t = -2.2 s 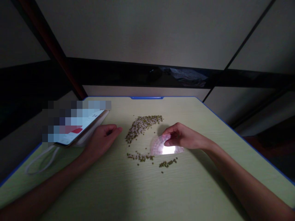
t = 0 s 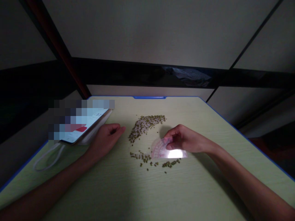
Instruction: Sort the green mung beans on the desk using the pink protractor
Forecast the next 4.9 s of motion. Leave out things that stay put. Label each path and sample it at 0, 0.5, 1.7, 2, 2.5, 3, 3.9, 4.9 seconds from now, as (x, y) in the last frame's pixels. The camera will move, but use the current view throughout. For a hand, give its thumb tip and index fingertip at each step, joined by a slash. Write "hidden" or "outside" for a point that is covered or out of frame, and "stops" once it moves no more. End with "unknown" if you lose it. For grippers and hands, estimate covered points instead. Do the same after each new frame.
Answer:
pink protractor: (168, 148) (169, 146) (168, 145) (168, 146) (162, 140) (165, 140) (165, 142) (165, 144)
right hand: (167, 149)/(168, 149) (170, 145)/(170, 146) (169, 144)/(168, 144) (168, 146)/(168, 146) (161, 140)/(159, 138) (166, 141)/(165, 141) (167, 141)/(165, 143) (166, 142)/(161, 143)

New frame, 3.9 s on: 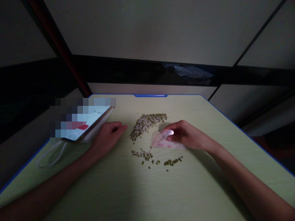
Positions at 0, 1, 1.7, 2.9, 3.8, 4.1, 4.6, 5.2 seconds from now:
pink protractor: (167, 140) (167, 142) (167, 144) (166, 147) stops
right hand: (168, 140)/(166, 141) (168, 140)/(163, 142) (167, 143)/(164, 145) (165, 146)/(162, 147) stops

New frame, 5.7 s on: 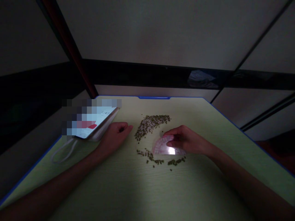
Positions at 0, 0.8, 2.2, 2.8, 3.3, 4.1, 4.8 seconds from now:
pink protractor: (169, 146) (167, 150) (168, 144) (165, 147) (165, 150) (163, 151) (154, 166)
small batch of green mung beans: (171, 163) (171, 163) (171, 163) (171, 163) (171, 163) (164, 163) (159, 176)
right hand: (167, 145)/(163, 144) (168, 149)/(162, 148) (166, 144)/(161, 142) (165, 147)/(159, 146) (165, 149)/(158, 147) (162, 150)/(156, 148) (159, 161)/(152, 163)

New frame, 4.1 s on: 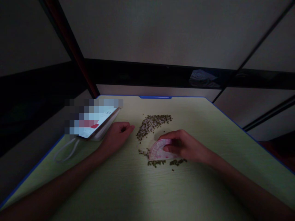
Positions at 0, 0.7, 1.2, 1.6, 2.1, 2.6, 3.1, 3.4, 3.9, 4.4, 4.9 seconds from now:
pink protractor: (164, 150) (156, 166) (157, 161) (156, 164) (155, 183) (180, 130) (198, 153) (190, 157) (177, 172) (171, 180) (164, 184)
small batch of green mung beans: (166, 163) (161, 175) (166, 182) (166, 182) (163, 191) (169, 184) (169, 184) (169, 184) (167, 185) (161, 188) (155, 194)
right hand: (164, 150)/(158, 148) (161, 161)/(153, 163) (161, 161)/(152, 161) (158, 160)/(150, 160) (159, 177)/(149, 179) (182, 131)/(178, 125) (203, 152)/(199, 144) (195, 158)/(191, 149) (183, 168)/(181, 158) (175, 176)/(176, 167) (168, 180)/(171, 169)

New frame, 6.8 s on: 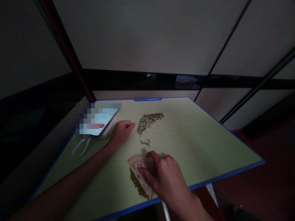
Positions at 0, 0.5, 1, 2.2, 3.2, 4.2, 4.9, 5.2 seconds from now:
pink protractor: (142, 173) (137, 160) (133, 168) (135, 188) (135, 193) stops
small batch of green mung beans: (138, 185) (137, 186) (136, 186) (136, 201) (136, 207) (133, 209) (131, 214) hidden
right hand: (145, 170)/(146, 163) (146, 158)/(138, 148) (138, 163)/(131, 157) (138, 184)/(131, 174) (138, 192)/(130, 180) (137, 190)/(132, 183) (137, 194)/(134, 185) (136, 197)/(133, 186)

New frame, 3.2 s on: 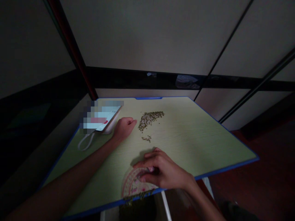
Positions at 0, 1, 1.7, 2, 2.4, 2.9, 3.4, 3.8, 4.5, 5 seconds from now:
pink protractor: (137, 184) (137, 184) (136, 185) (136, 185) (136, 186) (135, 185) (156, 122) (166, 117) (156, 126) (156, 129)
small batch of green mung beans: (138, 196) (136, 198) (133, 202) hidden hidden hidden hidden hidden hidden hidden
right hand: (140, 182)/(132, 172) (139, 181)/(135, 175) (139, 185)/(136, 177) (138, 187)/(135, 178) (138, 188)/(135, 179) (138, 187)/(135, 176) (157, 123)/(154, 117) (167, 116)/(164, 112) (158, 124)/(154, 121) (157, 128)/(151, 126)

